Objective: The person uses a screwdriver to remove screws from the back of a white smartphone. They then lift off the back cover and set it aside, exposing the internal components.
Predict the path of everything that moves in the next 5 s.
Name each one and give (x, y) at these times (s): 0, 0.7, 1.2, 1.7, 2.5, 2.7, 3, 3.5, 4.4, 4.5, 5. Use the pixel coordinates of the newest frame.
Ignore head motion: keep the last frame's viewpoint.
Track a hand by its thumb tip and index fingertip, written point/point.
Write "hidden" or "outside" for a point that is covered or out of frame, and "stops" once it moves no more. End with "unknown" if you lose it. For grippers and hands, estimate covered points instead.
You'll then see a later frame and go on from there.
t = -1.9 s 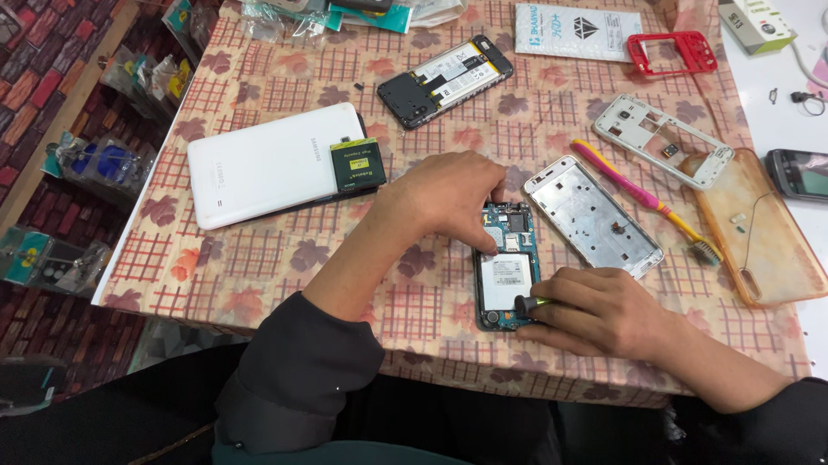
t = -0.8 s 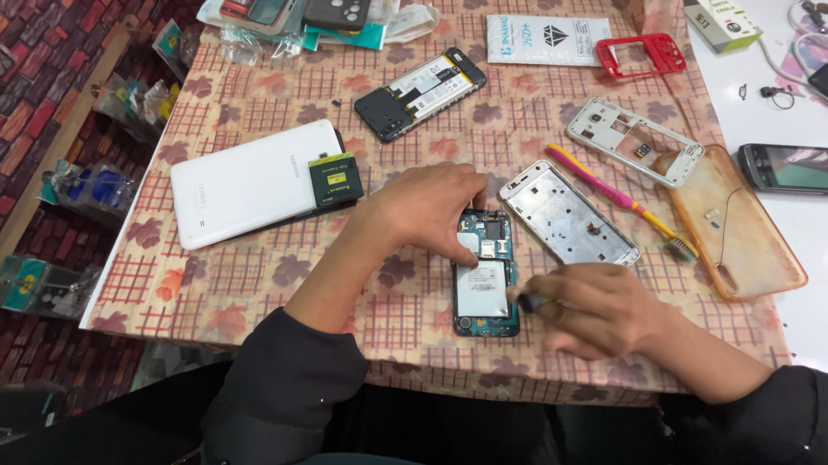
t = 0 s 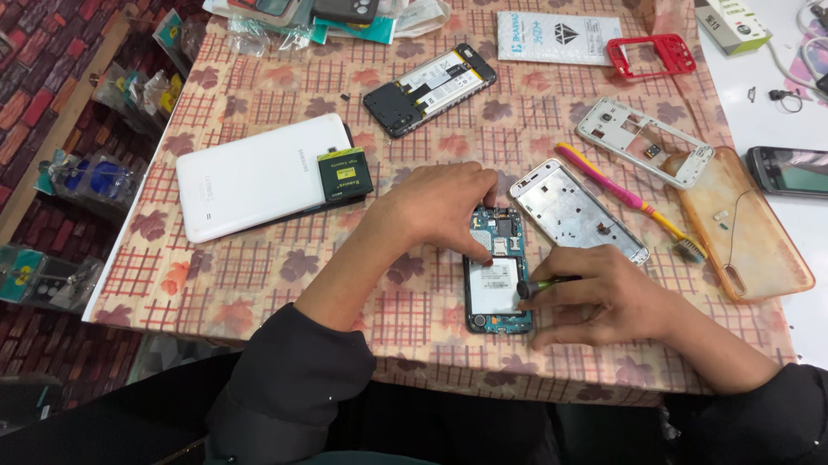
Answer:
green and black screwdriver: (540, 285) (535, 280) (601, 218) (608, 188) (707, 141) (706, 135) (712, 117) (583, 310) (542, 326) (541, 317) (536, 305)
white phone back frame: (644, 142) (644, 142) (644, 142) (644, 142) (644, 142) (646, 136) (650, 137) (564, 241) (505, 275) stops
left hand: (482, 262)/(481, 201) (483, 266)/(484, 199) (460, 243)/(464, 195) (456, 257)/(475, 201) (474, 142)/(468, 135) (482, 138)/(475, 131) (490, 136)/(484, 131) (547, 210)/(565, 147) (496, 234)/(517, 201) (496, 230)/(512, 199) (491, 227)/(499, 203)
right hand: (541, 349)/(524, 307) (534, 338)/(523, 306) (578, 247)/(577, 229) (588, 227)/(584, 196) (672, 177)/(672, 160) (657, 178)/(679, 149) (668, 162)/(690, 158) (576, 301)/(593, 304) (544, 332)/(557, 324) (542, 335)/(554, 320) (534, 348)/(549, 318)

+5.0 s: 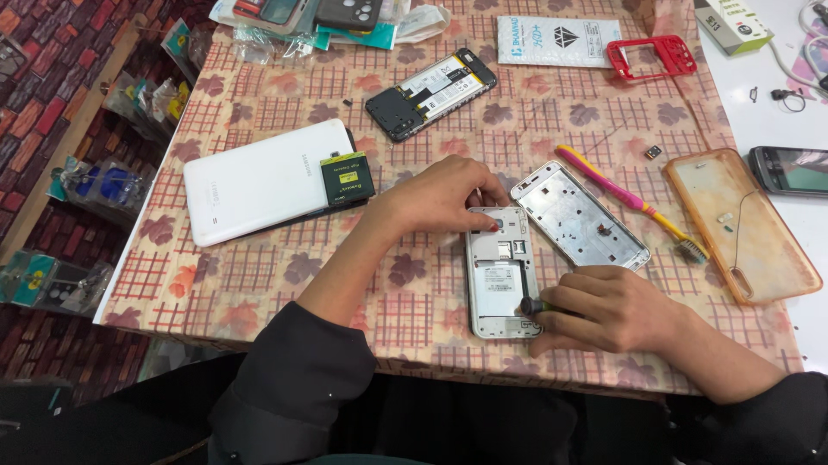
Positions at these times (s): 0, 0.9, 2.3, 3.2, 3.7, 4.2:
green and black screwdriver: (537, 306) (530, 291) stops
white phone back frame: (503, 273) (495, 279) stops
left hand: (492, 229)/(501, 206) (482, 261)/(463, 215) (521, 209)/(460, 210) (507, 206)/(468, 205) (501, 206)/(467, 208) (497, 197)/(471, 204)
right hand: (535, 350)/(550, 320) (533, 352)/(530, 317) stops

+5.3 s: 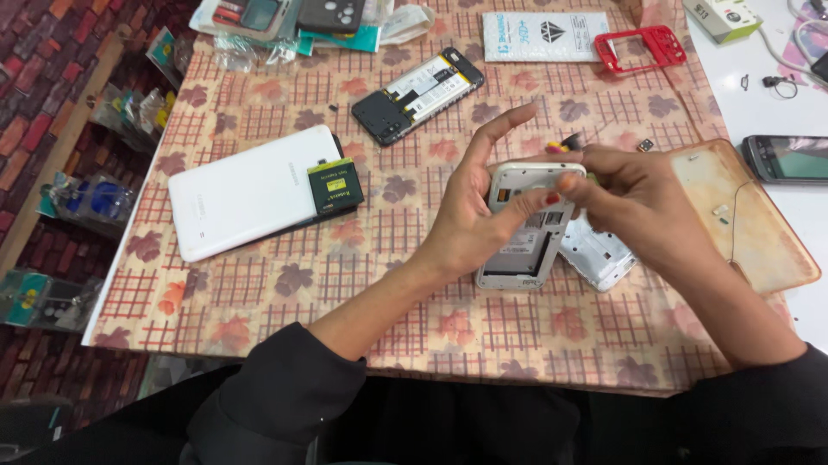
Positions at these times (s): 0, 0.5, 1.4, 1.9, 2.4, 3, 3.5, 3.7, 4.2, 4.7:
green and black screwdriver: (574, 143) (609, 167) (632, 184) (616, 192) hidden hidden hidden hidden hidden hidden
phone body with blue circuit board: (523, 238) (529, 240) (550, 217) (547, 228) (501, 236) (494, 215) (578, 137) (581, 140) (583, 151) (565, 180)
white phone back frame: (527, 226) (536, 229) (554, 218) (549, 229) (503, 222) (494, 202) (583, 122) (586, 125) (590, 135) (568, 163)
left hand: (553, 197)/(530, 112) (530, 179)/(531, 110) (552, 240)/(559, 205) (555, 242)/(540, 232) (494, 163)/(480, 172) (477, 134)/(452, 160) (549, 218)/(539, 217) (546, 208)/(549, 212) (547, 221)/(539, 224) (549, 226)/(545, 233)
right hand: (564, 184)/(551, 172) (577, 195)/(572, 173) (581, 223)/(588, 194) (573, 230)/(577, 207) (517, 274)/(516, 255) (516, 252)/(499, 253) (588, 198)/(568, 205) (582, 194)/(559, 211) (585, 197)/(564, 214) (582, 224)/(556, 233)

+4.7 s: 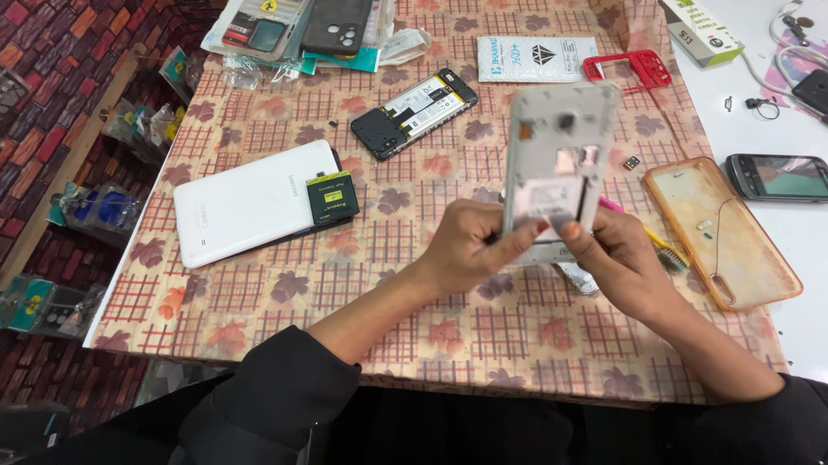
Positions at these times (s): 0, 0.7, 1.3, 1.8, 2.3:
green and black screwdriver: hidden hidden (605, 189) (583, 195) (581, 193)
phone body with blue circuit board: (555, 189) (535, 241) (456, 274) (464, 257) (476, 256)
white phone back frame: (558, 173) (535, 227) (457, 268) (465, 251) (476, 250)
left hand: (539, 232)/(536, 240) (523, 201)/(511, 190) (462, 232)/(451, 213) (468, 215)/(446, 198) (469, 219)/(444, 195)
right hand: (572, 232)/(548, 241) (546, 245)/(552, 267) (594, 194)/(628, 166) (582, 214)/(614, 170) (572, 213)/(614, 170)

